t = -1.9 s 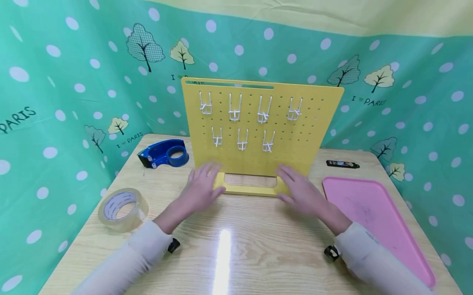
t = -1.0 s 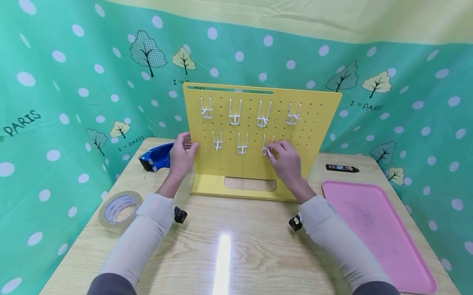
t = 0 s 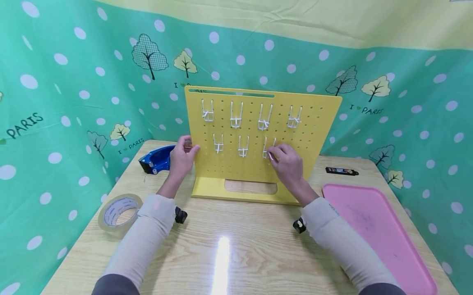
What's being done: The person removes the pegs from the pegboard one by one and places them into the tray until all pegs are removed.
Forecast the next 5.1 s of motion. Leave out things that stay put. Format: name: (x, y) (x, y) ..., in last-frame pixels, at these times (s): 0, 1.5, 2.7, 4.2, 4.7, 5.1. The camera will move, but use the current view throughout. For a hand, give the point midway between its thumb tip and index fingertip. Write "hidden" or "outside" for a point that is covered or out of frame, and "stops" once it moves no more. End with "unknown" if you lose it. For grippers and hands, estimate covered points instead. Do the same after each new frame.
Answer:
white wire peg hook: (268, 150) (324, 184) (336, 199) stops
right hand: (266, 151) (324, 186) (335, 201) (274, 157) (248, 151) (240, 150)

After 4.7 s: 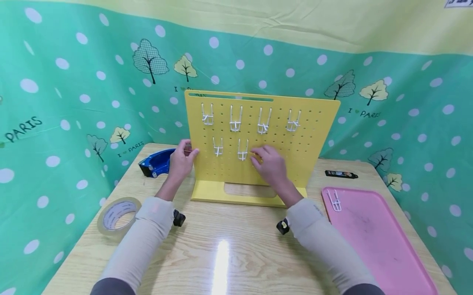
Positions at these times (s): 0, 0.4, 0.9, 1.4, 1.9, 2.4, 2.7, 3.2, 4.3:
white wire peg hook: (242, 152) (242, 152) (243, 152) (254, 156) (292, 164) (342, 173) (351, 187) (348, 201) (349, 202)
right hand: (248, 154) (240, 153) (240, 153) (252, 158) (291, 167) (343, 175) (352, 189) (350, 203) (348, 176)

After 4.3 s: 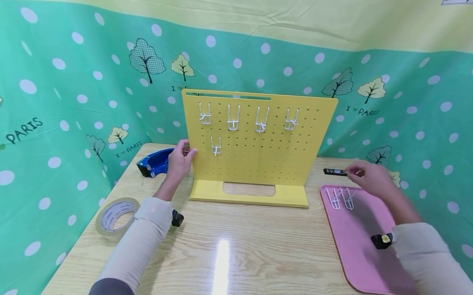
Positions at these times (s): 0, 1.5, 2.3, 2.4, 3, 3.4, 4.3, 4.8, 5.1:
white wire peg hook: (217, 147) (217, 147) (215, 147) (215, 147) (222, 150) (247, 156) (323, 171) (358, 178) (364, 188)
right hand: (346, 174) (217, 149) (212, 148) (212, 148) (219, 151) (245, 156) (323, 172) (359, 179) (366, 189)

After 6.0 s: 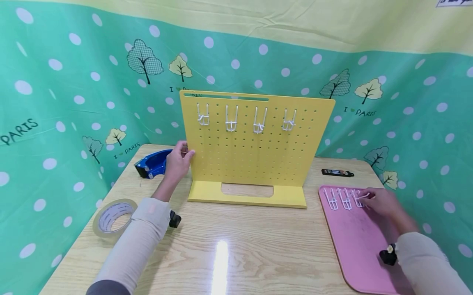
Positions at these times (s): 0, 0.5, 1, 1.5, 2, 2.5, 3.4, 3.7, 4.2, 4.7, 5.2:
white wire peg hook: (288, 122) (288, 122) (288, 122) (288, 122) (288, 122) (288, 122) (305, 129) (329, 141) (362, 167) (374, 192) (372, 201)
right hand: (360, 200) (368, 192) (350, 168) (324, 142) (300, 127) (289, 120) (305, 128) (329, 141) (362, 168) (374, 194) (373, 204)

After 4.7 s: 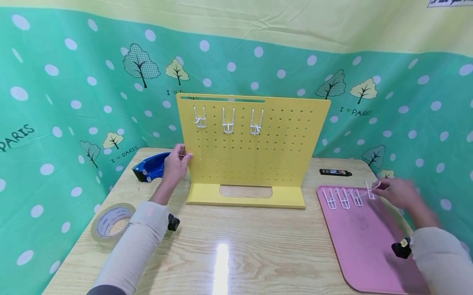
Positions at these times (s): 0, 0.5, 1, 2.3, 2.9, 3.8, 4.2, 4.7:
white wire peg hook: (372, 191) (370, 200) stops
right hand: (372, 193) (371, 203) (371, 203) (331, 158) (285, 135) (253, 126) stops

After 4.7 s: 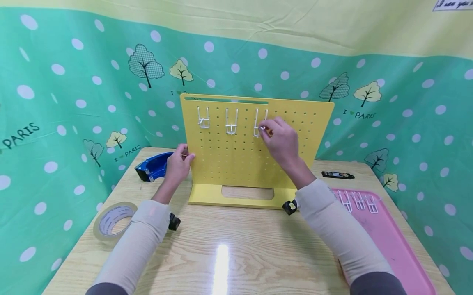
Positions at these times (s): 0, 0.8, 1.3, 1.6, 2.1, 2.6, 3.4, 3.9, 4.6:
white wire peg hook: (259, 125) (283, 143) (311, 165) (325, 185) (338, 214) (341, 226) stops
right hand: (258, 126) (282, 144) (312, 168) (326, 188) (336, 216) (340, 228) (349, 219) (334, 193) (305, 172)

